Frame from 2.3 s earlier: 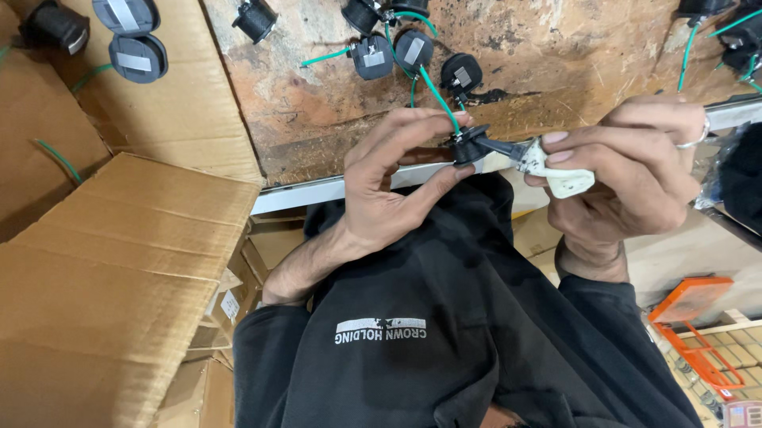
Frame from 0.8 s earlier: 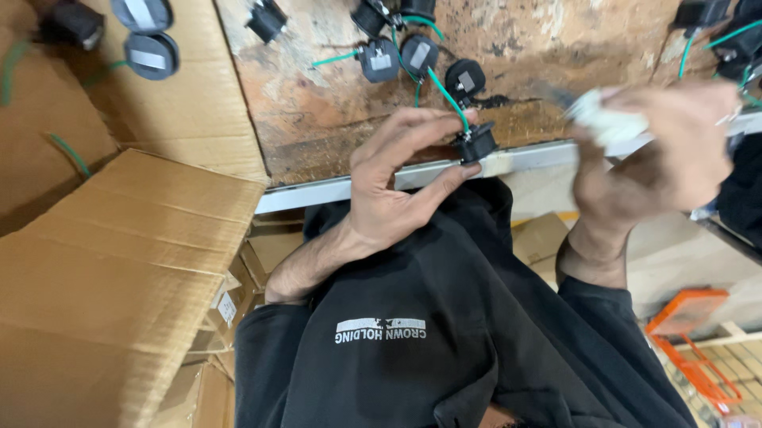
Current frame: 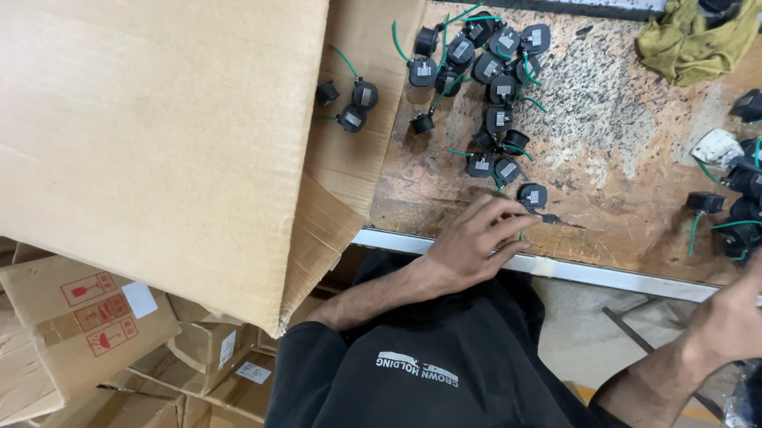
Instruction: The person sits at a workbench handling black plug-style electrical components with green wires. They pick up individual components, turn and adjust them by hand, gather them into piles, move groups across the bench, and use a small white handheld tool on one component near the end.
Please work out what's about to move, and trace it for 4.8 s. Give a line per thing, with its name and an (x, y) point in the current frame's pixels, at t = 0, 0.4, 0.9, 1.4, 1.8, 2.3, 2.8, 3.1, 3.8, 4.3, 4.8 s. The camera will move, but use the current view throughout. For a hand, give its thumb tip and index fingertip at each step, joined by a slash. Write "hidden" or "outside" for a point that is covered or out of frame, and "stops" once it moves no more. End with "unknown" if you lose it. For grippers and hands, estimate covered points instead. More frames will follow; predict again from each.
black component with green wire: (532, 196) (532, 196) (539, 238) (551, 244) (613, 277) (582, 261) (601, 264) (614, 260) hidden hidden hidden
black component with green wire: (507, 171) (507, 171) (507, 171) (507, 171) (507, 171) (542, 241) (569, 246) (575, 247) hidden hidden hidden
black component with green wire: (480, 164) (480, 164) (480, 164) (480, 164) (480, 164) (480, 164) (480, 164) (502, 218) (569, 278) hidden hidden
black component with green wire: (483, 139) (483, 139) (483, 139) (483, 139) (483, 139) (483, 139) (483, 139) (483, 139) (483, 139) (515, 191) (548, 246)
bunch of black components with green wires: hidden hidden hidden hidden hidden hidden hidden hidden (570, 283) (576, 265) (557, 257)
left hand: (526, 252)/(537, 222) (522, 253)/(531, 227) (524, 226)/(524, 217) (502, 224)/(506, 221) (511, 217)/(515, 197) (519, 251)/(543, 226) (468, 216)/(477, 191) (491, 220)/(492, 208) (508, 200)/(517, 177) (492, 179)/(496, 165) (557, 260)/(558, 239)
right hand: (720, 242)/(731, 240) (581, 222)/(591, 215) (548, 243)/(570, 216) (524, 265)/(563, 235) (579, 326)/(584, 283) (529, 257)/(549, 231) (555, 261)/(582, 250) (558, 264)/(590, 249) (551, 297)/(569, 266) (570, 280)/(565, 285) (536, 253)/(557, 233)

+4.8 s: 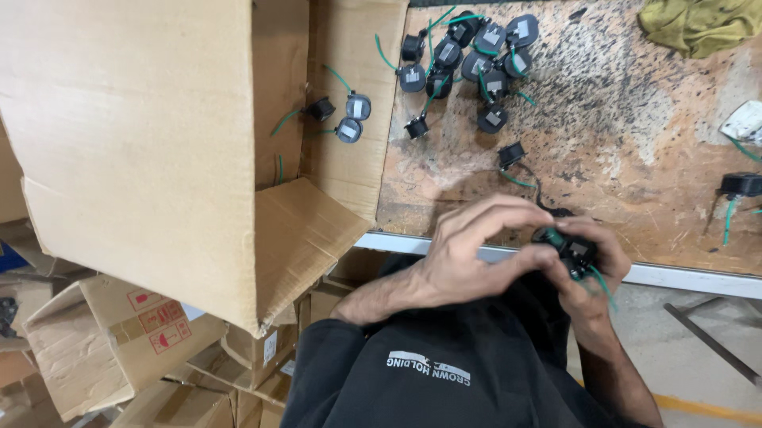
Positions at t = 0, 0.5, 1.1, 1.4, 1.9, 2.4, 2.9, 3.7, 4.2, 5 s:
black component with green wire: (550, 241) (541, 234) (539, 232) (538, 231) (539, 234) (571, 263) hidden hidden hidden hidden
black component with green wire: (511, 155) (511, 155) (511, 155) (511, 155) (511, 155) (511, 155) (508, 177) (564, 241) (574, 229) (568, 223)
black component with green wire: (492, 118) (492, 118) (492, 118) (492, 118) (492, 118) (492, 118) (492, 118) (492, 118) (497, 128) (537, 237)
bunch of black components with green wires: (569, 252) (558, 241) (557, 241) (556, 235) (557, 244) (575, 268) (600, 277) (574, 251) (580, 251) (565, 247)
left hand: (547, 257)/(547, 235) outside outside (557, 416)/(596, 405) (651, 419)/(674, 410) (500, 190)/(508, 173) (501, 185)/(522, 168) (561, 252)/(566, 214) (510, 138)/(487, 103) (492, 184)/(490, 156)
right hand: (546, 249)/(567, 226) (535, 242)/(560, 227) (530, 235)/(558, 222) (528, 237)/(554, 222) (532, 243)/(560, 221) (571, 288)/(571, 250) (565, 287)/(558, 279) (558, 263)/(572, 234) (613, 227)/(569, 215) (606, 229)/(559, 212)

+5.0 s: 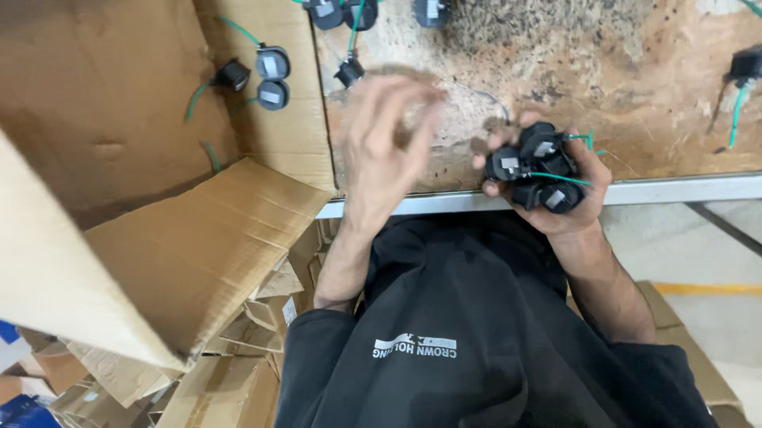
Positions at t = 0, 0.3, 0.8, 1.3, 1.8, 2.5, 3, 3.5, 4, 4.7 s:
white glue tube with nozzle: outside outside outside outside outside hidden hidden hidden outside (525, 177)
black component with green wire: (349, 73) (363, 67) (459, 110) (502, 136) (516, 124) (516, 140) hidden hidden hidden hidden
black component with green wire: (431, 11) (431, 11) (431, 11) (431, 11) (468, 49) (467, 124) (492, 185) (479, 184) (472, 179) (464, 152)
left hand: (440, 115)/(428, 82) (375, 78)/(358, 36) (455, 138)/(450, 72) (458, 82)/(457, 46) (459, 62)/(455, 14) (462, 149)/(460, 99) (487, 196)/(489, 168) (474, 199)/(479, 166) (477, 196)/(475, 161) (482, 176)/(454, 126)
right hand: (581, 139)/(528, 130) (580, 129)/(527, 121) (580, 139)/(520, 121) (577, 127)/(513, 111) (590, 122)/(539, 110) (565, 166)/(529, 121) unknown

